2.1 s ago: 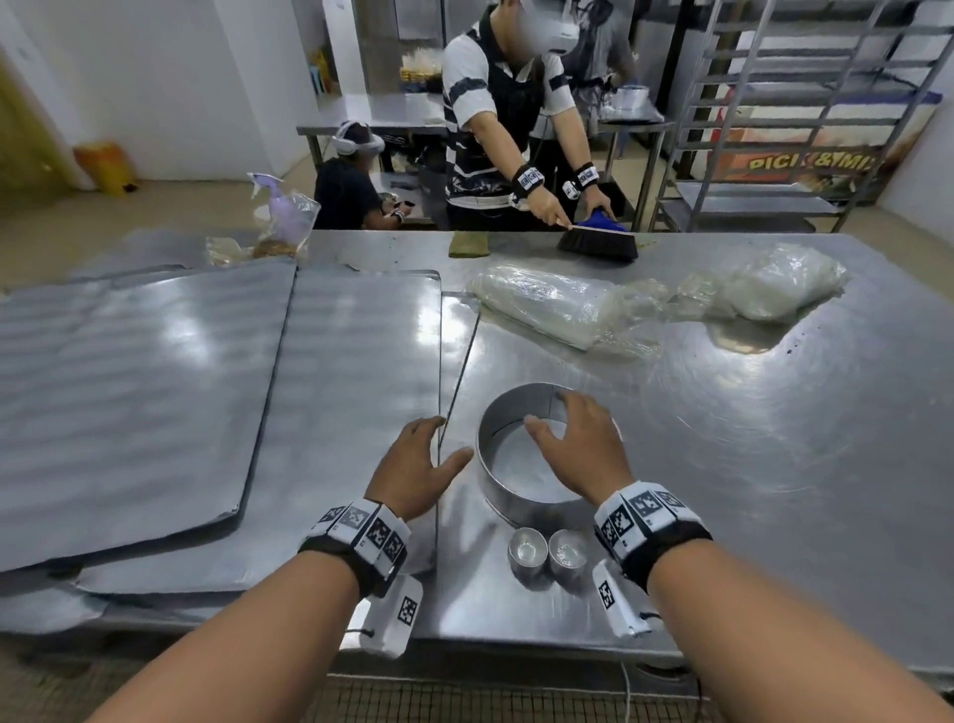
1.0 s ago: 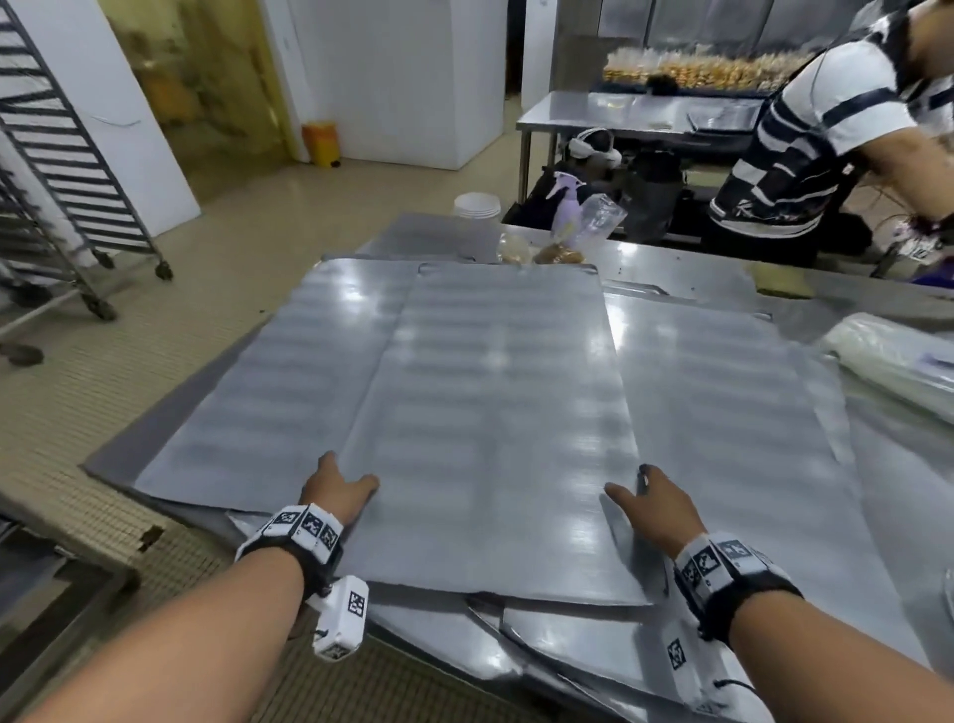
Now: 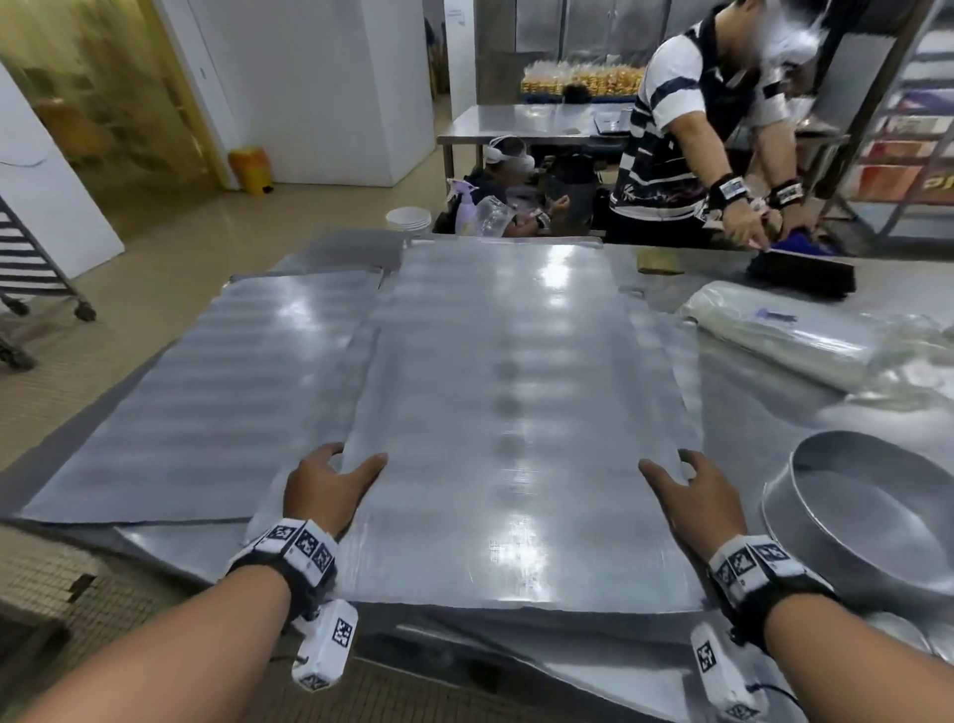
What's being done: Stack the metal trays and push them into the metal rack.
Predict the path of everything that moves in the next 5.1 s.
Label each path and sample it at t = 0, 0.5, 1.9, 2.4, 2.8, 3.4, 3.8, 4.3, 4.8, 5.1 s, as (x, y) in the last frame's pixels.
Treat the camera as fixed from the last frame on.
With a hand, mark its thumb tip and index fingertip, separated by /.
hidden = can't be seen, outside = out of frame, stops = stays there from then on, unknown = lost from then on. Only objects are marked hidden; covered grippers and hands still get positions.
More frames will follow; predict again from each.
flat metal baking tray: (517, 405) (551, 415) (561, 406) (536, 401) (519, 410) (563, 466) (566, 459) (543, 427) (560, 452) (595, 553)
flat metal baking tray: (656, 388) (656, 388) (656, 388) (656, 388) (513, 602) (539, 646) (553, 636) (530, 645) hidden hidden
left hand: (384, 457)/(353, 453) (431, 447)/(393, 441) (426, 487)/(414, 462) (477, 541)/(463, 510) (482, 628)/(472, 580) (488, 632)/(467, 618) (428, 539)/(395, 494) (422, 488)/(413, 472) (415, 489)/(404, 478) (407, 574)/(394, 561)
right hand: (644, 461)/(673, 451) (683, 469)/(708, 470) (683, 511)/(695, 509) (594, 534)/(608, 526) (534, 634)/(548, 593) (585, 643)/(588, 637) (689, 550)/(708, 530) (676, 539)/(708, 532) (693, 532)/(720, 520) (733, 594)/(754, 583)

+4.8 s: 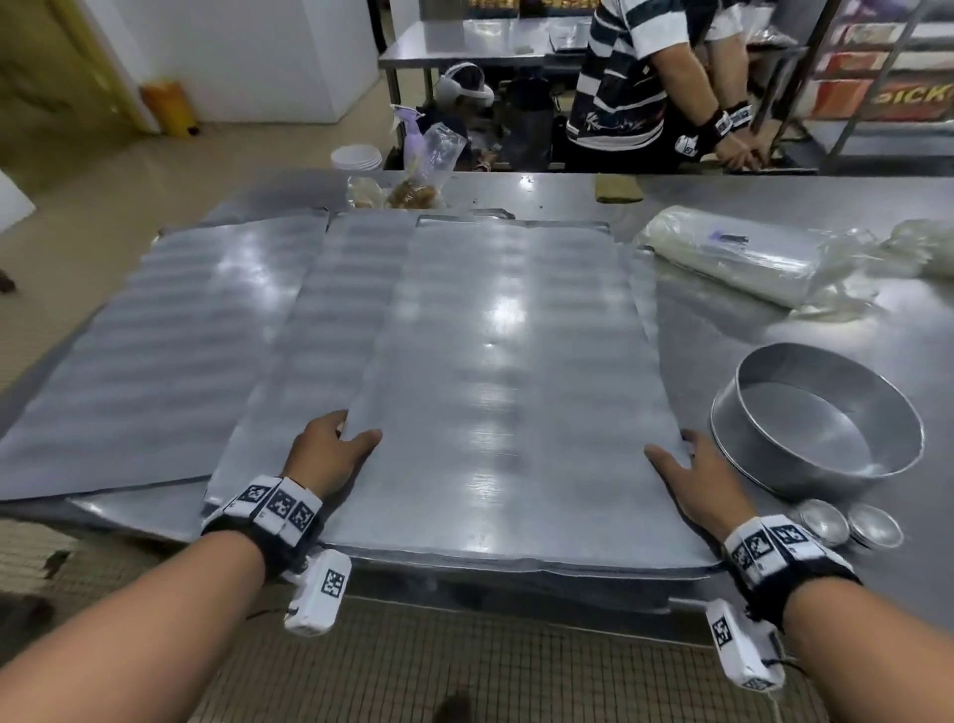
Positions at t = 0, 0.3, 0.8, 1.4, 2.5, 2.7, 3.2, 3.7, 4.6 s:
flat metal baking tray: (516, 380) (533, 443) (543, 542) (534, 532) (74, 367) outside outside outside outside
left hand: (378, 432)/(367, 423) (376, 511)/(362, 501) (373, 633)/(353, 616) (375, 623)/(365, 612) outside outside unknown
right hand: (648, 447)/(673, 435) (683, 498)/(702, 487) (720, 609)/(731, 600) (724, 603)/(730, 598) (411, 340)/(437, 336) (73, 293)/(175, 291) outside outside outside

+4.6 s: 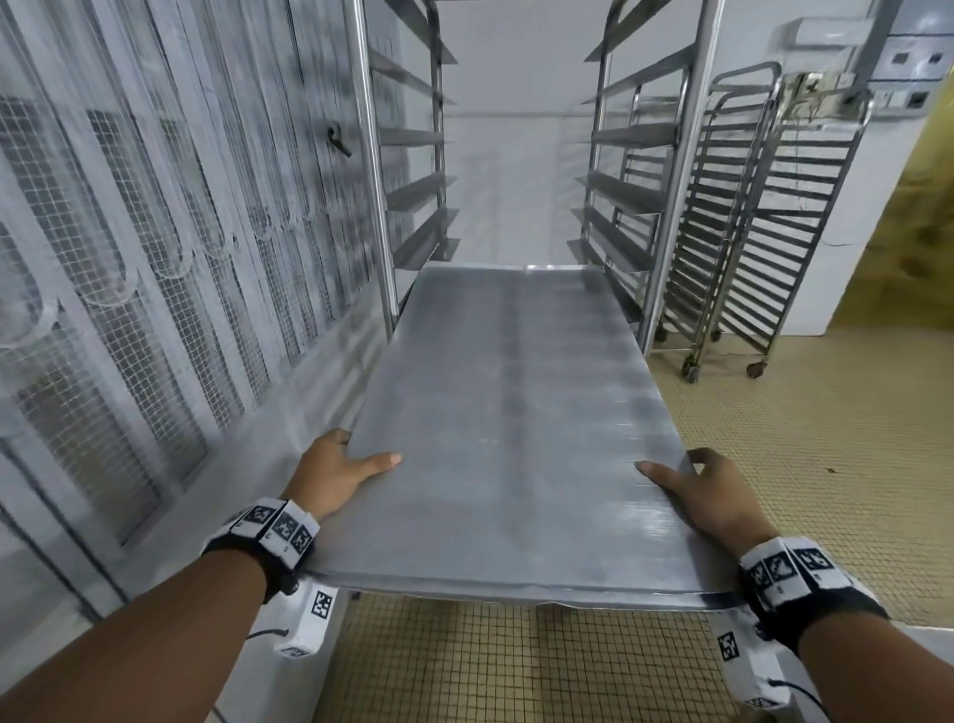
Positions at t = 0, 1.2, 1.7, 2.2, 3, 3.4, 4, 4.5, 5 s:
flat metal baking tray: (514, 414) (515, 333) (516, 320) (515, 315) (514, 284) (513, 277) (530, 281) (530, 281) hidden
left hand: (397, 459)/(366, 451) (428, 345)/(411, 345) (489, 386)/(480, 359) (490, 384)/(480, 384) (486, 325)/(482, 330) (488, 311)/(485, 315) (501, 332)/(492, 319) (682, 436)/(678, 426) outside
right hand: (641, 466)/(675, 469) (612, 342)/(628, 354) (535, 380)/(553, 375) (541, 385)/(540, 380) (542, 326)/(534, 326) (542, 316)/(534, 313) (552, 336)/(554, 315) (778, 503)/(793, 504) outside

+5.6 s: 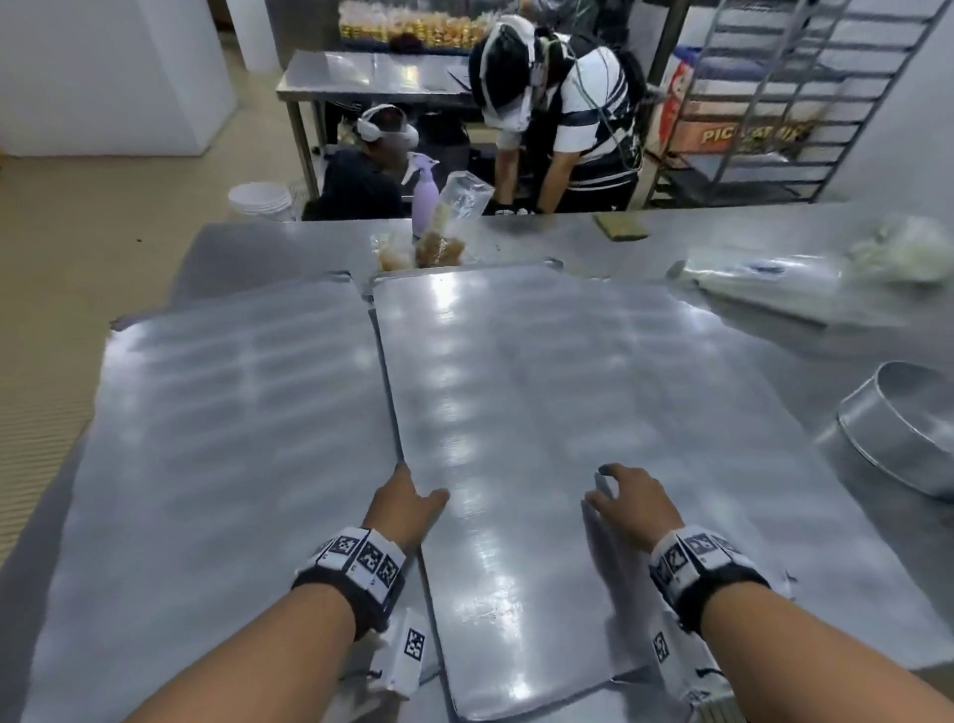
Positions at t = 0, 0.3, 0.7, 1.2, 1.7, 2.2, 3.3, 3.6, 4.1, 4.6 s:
flat metal baking tray: (514, 447) (520, 434) (555, 427) (662, 418) (700, 432) (711, 428) (750, 500) (803, 532) (918, 571) (926, 597)
left hand: (446, 488)/(418, 473) (439, 470)/(414, 452) (450, 461)/(427, 446) (516, 438)/(503, 421) (565, 441)/(557, 421) (571, 445)/(562, 416) (582, 561)/(564, 535) (628, 608)/(598, 589) outside outside
right hand: (589, 493)/(597, 472) (617, 475)/(629, 455) (661, 432)/(679, 415) (732, 425)/(746, 412) (786, 445)/(796, 434) (800, 457)/(803, 439) (865, 572)/(858, 553) (895, 576)/(883, 553) (951, 603)/(953, 596) outside

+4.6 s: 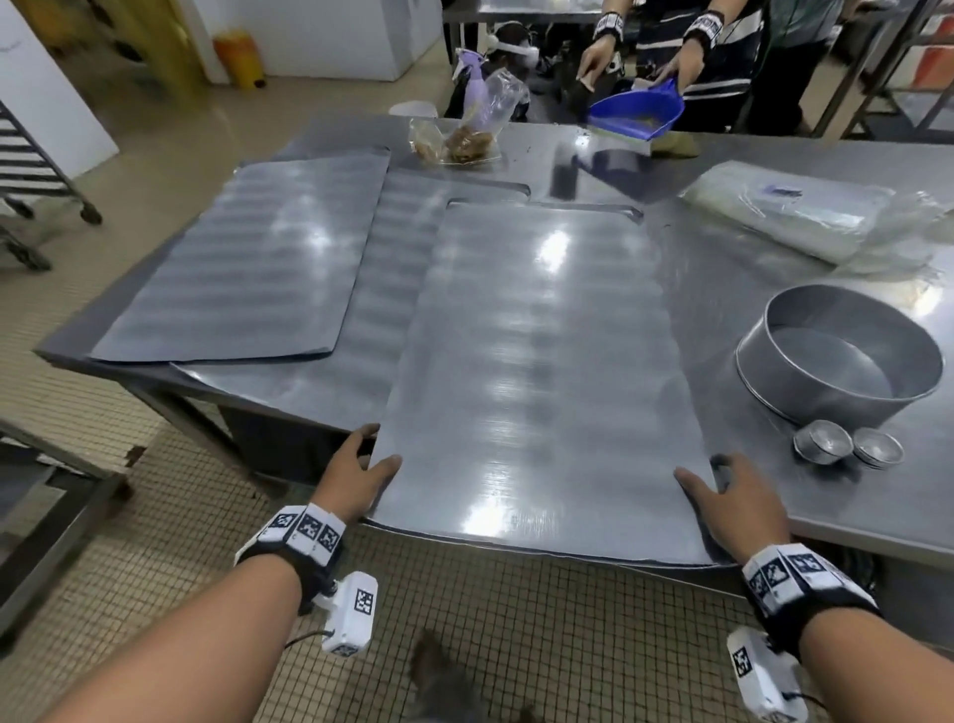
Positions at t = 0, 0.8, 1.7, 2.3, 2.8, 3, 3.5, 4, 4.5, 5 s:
flat metal baking tray: (544, 365) (537, 423) (538, 422) (404, 221) outside outside outside outside outside outside
left hand: (397, 459)/(379, 428) (391, 482)/(378, 483) (389, 463)/(375, 467) (197, 319)/(186, 322) outside outside outside outside outside outside
right hand: (677, 471)/(710, 463) (694, 518)/(699, 537) (697, 495)/(708, 504) (625, 275)/(643, 274) (129, 29)/(204, 46) outside outside outside outside outside

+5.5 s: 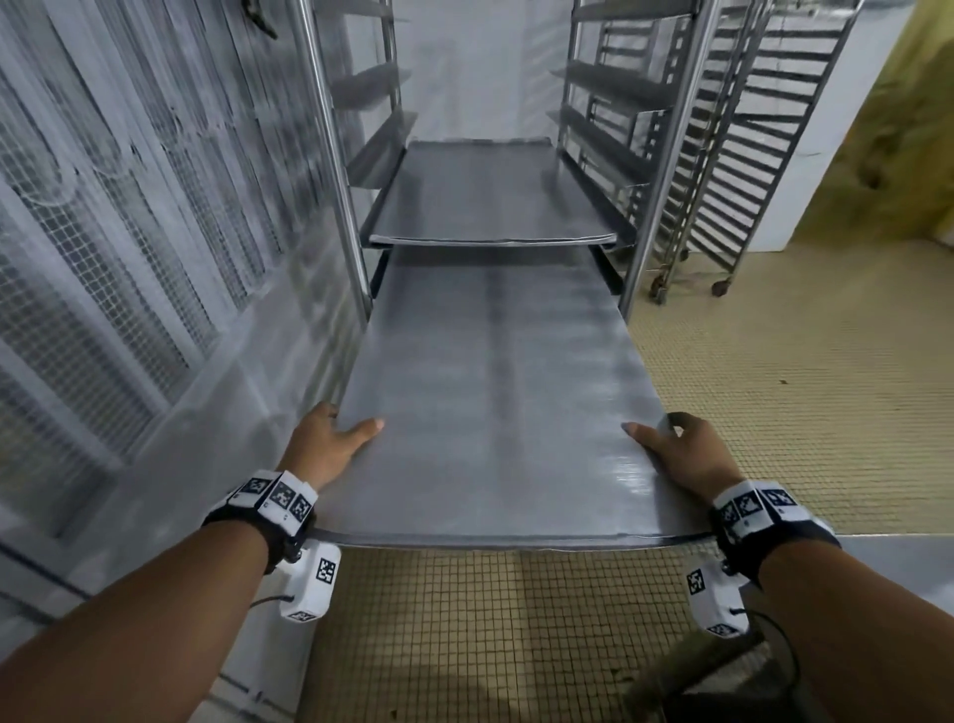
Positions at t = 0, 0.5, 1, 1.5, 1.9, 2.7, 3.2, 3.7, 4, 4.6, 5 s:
flat metal baking tray: (499, 380) (502, 342) (505, 320) (504, 315) (504, 315) (501, 302) (500, 281) (499, 272) (496, 270) (482, 275) (482, 275)
left hand: (383, 420)/(337, 412) (399, 369)/(358, 365) (413, 328)/(384, 340) (423, 360)/(382, 326) (473, 404)/(450, 376) (478, 378)/(474, 372) (476, 329)/(472, 330) (473, 301)/(469, 302) (472, 292)/(468, 294) (571, 351)/(569, 347) (767, 486)/(763, 481)
right hand: (626, 425)/(650, 442) (608, 367)/(630, 377) (600, 326)/(618, 337) (603, 350)/(632, 343) (548, 394)/(565, 378) (535, 372)/(530, 360) (531, 325)/(523, 316) (523, 295)/(516, 288) (521, 290)/(514, 284) (614, 370)/(620, 369) (874, 560)/(878, 580)

